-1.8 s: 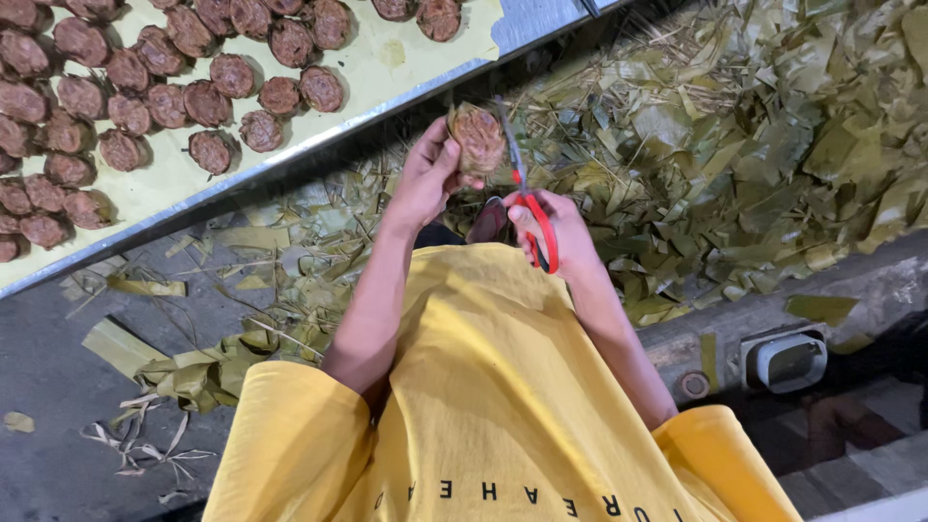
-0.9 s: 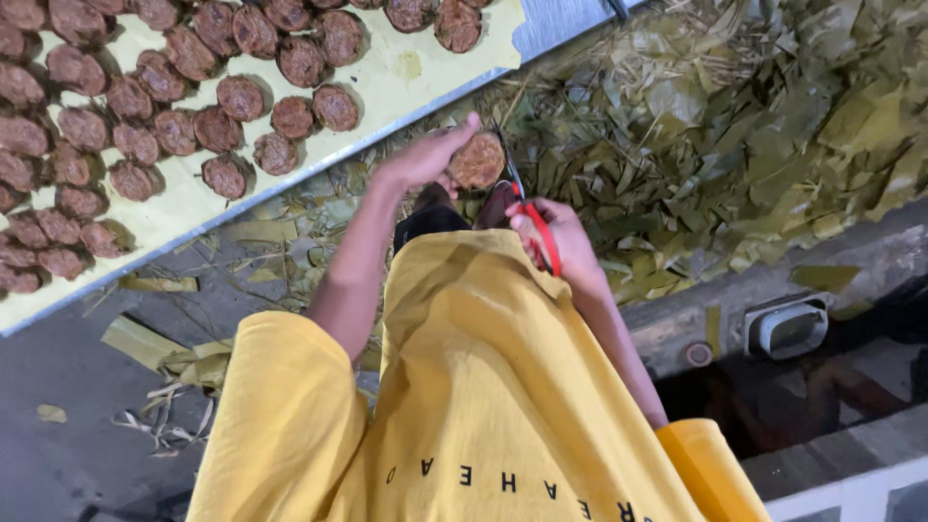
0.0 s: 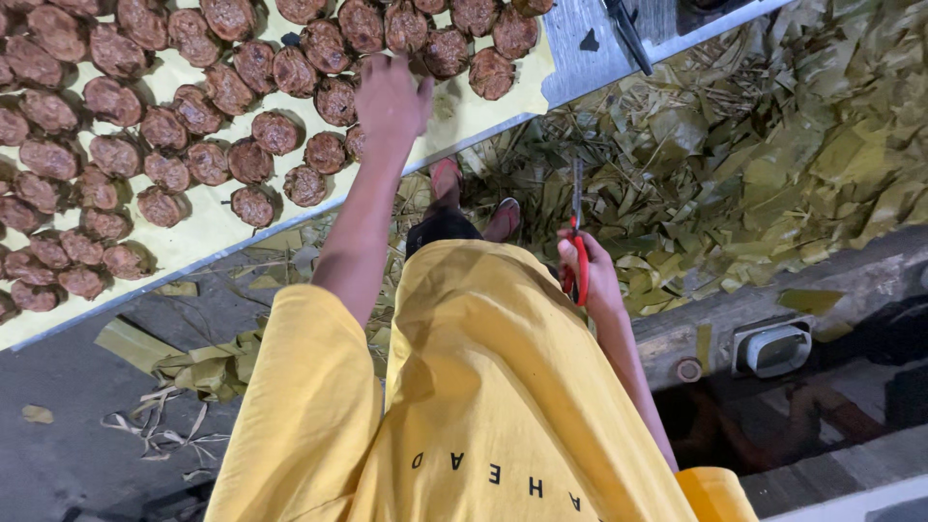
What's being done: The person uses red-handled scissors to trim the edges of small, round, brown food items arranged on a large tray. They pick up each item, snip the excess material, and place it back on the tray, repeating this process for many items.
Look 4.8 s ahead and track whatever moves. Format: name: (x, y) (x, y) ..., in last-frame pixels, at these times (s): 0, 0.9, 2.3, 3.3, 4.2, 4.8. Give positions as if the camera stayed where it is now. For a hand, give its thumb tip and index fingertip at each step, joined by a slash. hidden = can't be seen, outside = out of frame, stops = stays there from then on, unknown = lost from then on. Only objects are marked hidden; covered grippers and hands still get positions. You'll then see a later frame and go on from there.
red-handled scissors: (577, 235) (601, 243) (531, 295) (521, 295) (593, 267) (602, 265)
round brown cake: (451, 162) (370, 115) stops
round brown cake: (447, 52) (444, 77) (493, 256) (470, 278) (449, 167) (430, 60)
round brown cake: (515, 32) (515, 32) (515, 32) (515, 32) (515, 32) (533, 108)
left hand: (430, 79)/(398, 62) (452, 63)/(425, 34) (477, 260)/(482, 216) (462, 222)/(486, 260) (476, 84)/(452, 49) (519, 73)/(504, 32)
right hand: (563, 243)/(560, 235) (584, 250)/(584, 239) (522, 323)/(515, 299) (507, 318)/(512, 306) (580, 269)/(574, 268) (589, 268)/(583, 264)

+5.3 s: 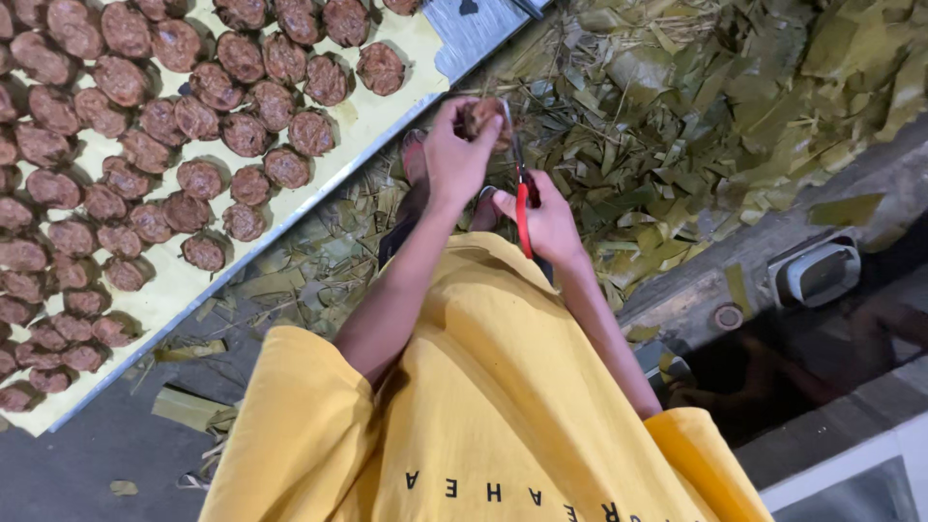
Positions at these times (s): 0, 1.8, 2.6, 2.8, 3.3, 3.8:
red-handled scissors: (522, 186) (563, 201) (514, 166) (512, 153) (576, 189) (574, 186)
round brown cake: (483, 122) hidden (352, 99) stops
round brown cake: (402, 3) outside (475, 84) (477, 87) (435, 34) (410, 29)
left hand: (496, 121)/(477, 106) (462, 17)/outside (484, 92)/(457, 78) (485, 97)/(468, 72) (458, 42)/(443, 21) outside
right hand: (500, 199)/(519, 182) (544, 200)/(547, 203) (499, 172)/(498, 176) (509, 163)/(491, 162) (563, 186)/(560, 204) (563, 181)/(555, 198)

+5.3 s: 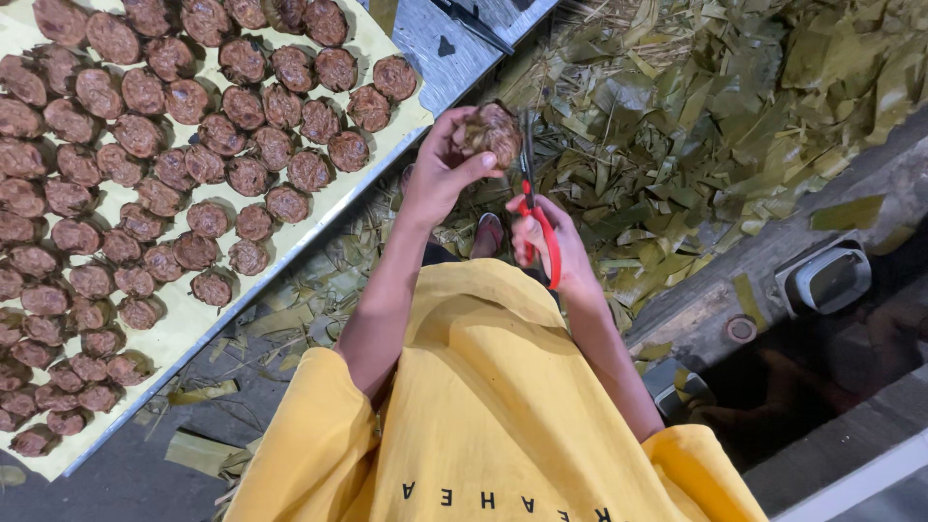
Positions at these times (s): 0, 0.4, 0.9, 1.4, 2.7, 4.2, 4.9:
red-handled scissors: (529, 200) (527, 201) (537, 228) (521, 225) (568, 222) (511, 180) (521, 213)
round brown cake: (489, 136) (492, 151) (482, 156) (474, 187) hidden (336, 152) (336, 152)
round brown cake: hidden hidden hidden hidden (366, 35) (457, 140) (439, 186)
left hand: (492, 154)/(482, 111) (472, 145)/(493, 142) (459, 117)/(483, 156) (456, 133)/(463, 173) (371, 52)/(368, 28) (430, 124)/(462, 125) (434, 150)/(460, 167)
right hand: (522, 220)/(512, 208) (516, 223)/(509, 211) (512, 241)/(522, 209) (503, 244)/(504, 220) (550, 232)/(555, 220) (499, 206)/(498, 188) (509, 231)/(510, 218)

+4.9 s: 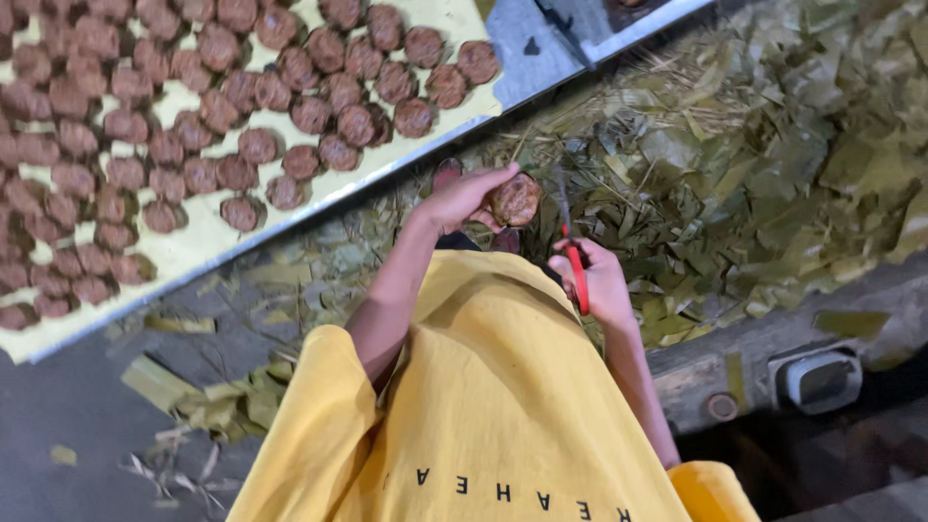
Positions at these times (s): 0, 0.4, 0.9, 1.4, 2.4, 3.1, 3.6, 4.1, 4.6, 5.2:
red-handled scissors: (570, 246) (585, 246) (583, 238) (575, 201) (598, 229) (590, 254) (574, 254) (614, 267) (607, 263) (571, 242)
round brown cake: (513, 199) (354, 44) outside outside stops
round brown cake: hidden hidden outside outside (631, 168) (602, 187) (573, 198) outside outside outside
round brown cake: hidden hidden outside hidden hidden hidden hidden hidden hidden (575, 97)
left hand: (512, 163)/(525, 186) (364, 45)/(365, 47) outside (453, 2)/outside (580, 159)/(604, 137) (577, 136)/(569, 200) (581, 168)/(552, 220) outside unknown
right hand: (553, 260)/(556, 248) (573, 247)/(570, 249) (569, 235)/(569, 239) (554, 203)/(563, 190) (580, 247)/(577, 231) (563, 268)/(578, 238) (559, 280)/(555, 253) (603, 274)/(596, 269) (593, 267)/(593, 262) (549, 240)/(576, 216)

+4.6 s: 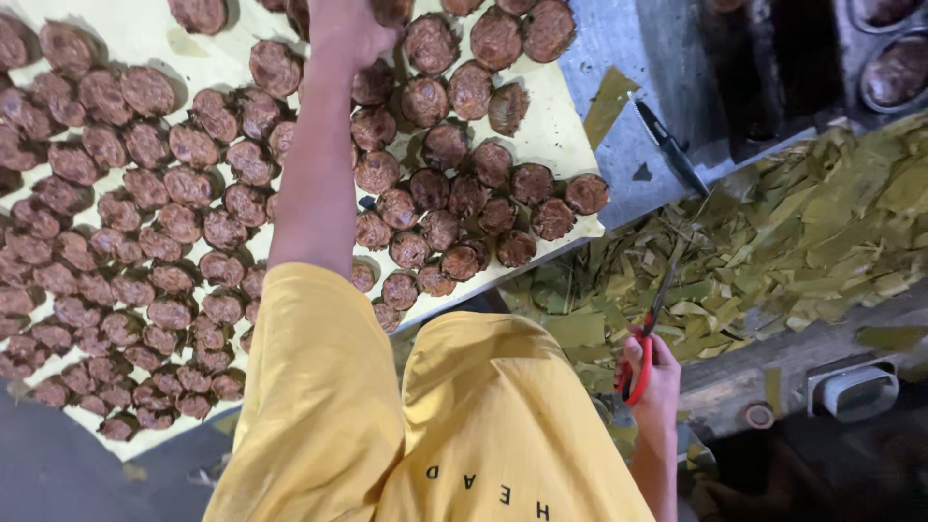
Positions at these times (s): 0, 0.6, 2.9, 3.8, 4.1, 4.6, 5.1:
red-handled scissors: (645, 334) (605, 326) (644, 333) (617, 321) (615, 319) (651, 341) (653, 342)
round brown cake: (376, 47) outside stops
round brown cake: hidden (606, 213) outside stops
round brown cake: hidden hidden hidden (682, 327) (636, 279) hidden hidden
right hand: (630, 340)/(630, 330) (581, 327)/(608, 298) (625, 339)/(628, 326) (589, 327)/(603, 311) (598, 328)/(598, 311) (637, 340)/(631, 331) (638, 341)/(634, 334)

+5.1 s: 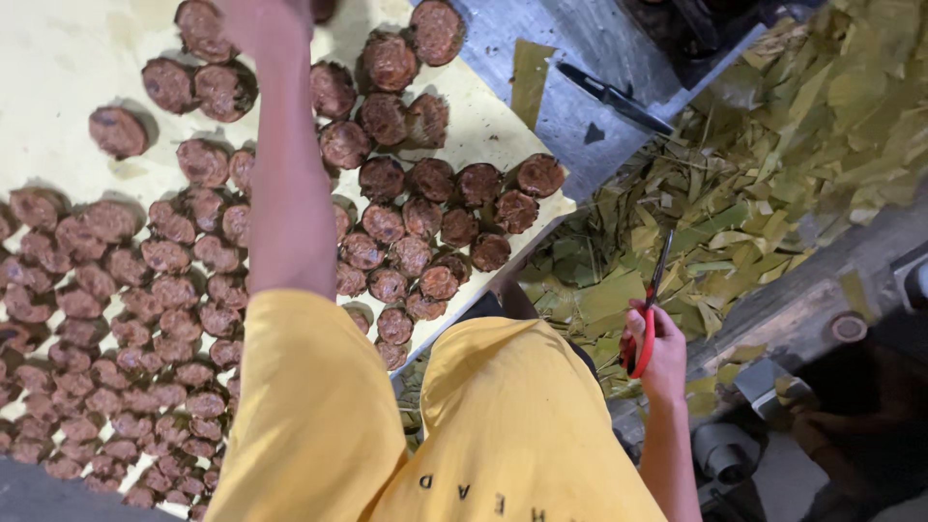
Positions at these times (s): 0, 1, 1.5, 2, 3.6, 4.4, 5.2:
red-handled scissors: (648, 307) (612, 293) (598, 299) (597, 298) (639, 300) (587, 291) (579, 296)
round brown cake: (316, 7) (583, 232) (567, 240) (560, 237) hidden hidden hidden
round brown cake: (389, 61) (389, 61) (389, 61) (389, 61) (389, 61) (482, 196) (534, 264)
left hand: outside/(273, 1) (578, 277)/(596, 189) (563, 264)/(553, 210) (534, 239)/(549, 207) (281, 52)/(255, 53) (503, 228)/(470, 144) (545, 280)/(520, 211)
right hand: (631, 311)/(630, 304) (583, 308)/(597, 271) (592, 323)/(574, 305) (584, 324)/(577, 300) (623, 309)/(625, 297) (560, 298)/(581, 261) (568, 326)/(559, 294)

